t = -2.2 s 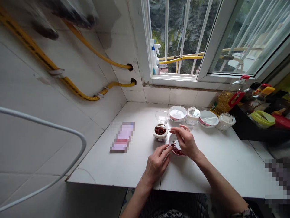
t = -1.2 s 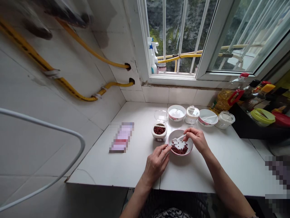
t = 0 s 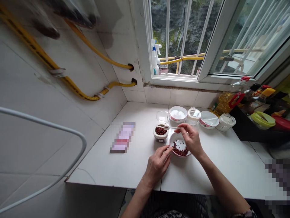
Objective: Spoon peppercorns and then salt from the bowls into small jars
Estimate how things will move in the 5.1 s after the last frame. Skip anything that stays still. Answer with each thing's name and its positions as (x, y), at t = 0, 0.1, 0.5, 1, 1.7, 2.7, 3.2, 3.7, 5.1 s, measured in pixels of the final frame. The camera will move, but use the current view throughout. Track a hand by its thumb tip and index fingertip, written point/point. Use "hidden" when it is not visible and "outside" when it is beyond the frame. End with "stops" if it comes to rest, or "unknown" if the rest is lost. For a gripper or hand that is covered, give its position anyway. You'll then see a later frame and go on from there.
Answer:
small white plastic spoon: (171, 128) (169, 129) (179, 133) (180, 142) (181, 138) (181, 138) (182, 138) (173, 128) (183, 140)
right hand: (180, 128)/(178, 128) (177, 131)/(173, 131) (185, 131)/(182, 132) (184, 137)/(181, 140) (187, 134)/(185, 135) (188, 133)/(186, 135) (188, 133)/(186, 135) (182, 126)/(180, 127) (186, 135)/(184, 138)

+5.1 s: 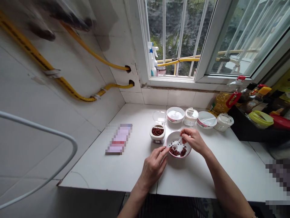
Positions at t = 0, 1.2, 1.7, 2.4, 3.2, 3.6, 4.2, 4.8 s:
small white plastic spoon: (179, 140) (178, 140) (178, 140) (165, 127) (174, 141) (178, 139) stops
right hand: (183, 135)/(181, 139) (182, 136)/(179, 137) (182, 135)/(180, 137) (175, 129)/(171, 128) (179, 137)/(176, 140) (183, 134)/(180, 136) stops

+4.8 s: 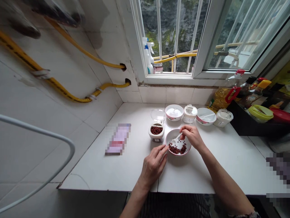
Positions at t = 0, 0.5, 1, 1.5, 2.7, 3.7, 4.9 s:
small white plastic spoon: (178, 137) (166, 124) (179, 133) (178, 138) (178, 136) (178, 137) (162, 127)
right hand: (182, 131)/(180, 133) (175, 125)/(172, 125) (184, 128)/(180, 130) (182, 133)/(180, 135) (184, 131)/(181, 133) (182, 132)/(180, 135) (172, 129)/(167, 129)

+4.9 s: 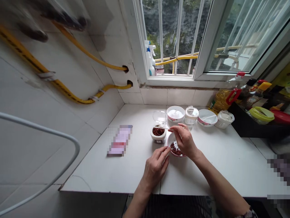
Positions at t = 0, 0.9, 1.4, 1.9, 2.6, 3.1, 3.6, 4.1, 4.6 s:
small white plastic spoon: (164, 128) (178, 138) (179, 138) (177, 141) (179, 138) (170, 127) (178, 130) (177, 140) (179, 137)
right hand: (174, 130)/(170, 130) (183, 133)/(180, 134) (184, 132)/(182, 134) (181, 136)/(178, 139) (184, 132)/(183, 133) (179, 124)/(176, 126) (183, 128)/(180, 131) (180, 136)/(178, 139) (183, 133)/(181, 135)

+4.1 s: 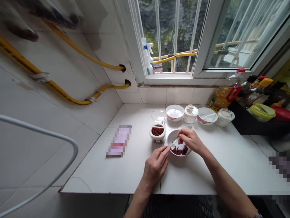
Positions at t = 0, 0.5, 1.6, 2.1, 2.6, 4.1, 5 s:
small white plastic spoon: (177, 139) (179, 137) (179, 136) (173, 128) (173, 126) (179, 136) (177, 129)
right hand: (179, 136)/(178, 138) (182, 132)/(181, 135) (182, 131)/(181, 133) (180, 125)/(178, 127) (180, 126)/(176, 127) (184, 130)/(182, 131) (183, 127)/(179, 128)

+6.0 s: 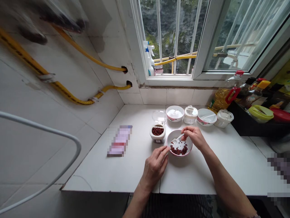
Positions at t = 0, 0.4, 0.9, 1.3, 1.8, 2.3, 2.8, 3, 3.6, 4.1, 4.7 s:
small white plastic spoon: (179, 137) (177, 133) (164, 128) (179, 138) (178, 138) (178, 136) (163, 128) (169, 126) (175, 141) (179, 137) (179, 137)
right hand: (184, 132)/(182, 134) (182, 127)/(181, 129) (174, 130)/(168, 131) (183, 134)/(180, 139) (181, 133)/(180, 135) (182, 130)/(181, 132) (172, 130)/(167, 131) (177, 128)/(172, 128) (179, 136)/(177, 139) (183, 132)/(181, 134) (183, 133)/(181, 135)

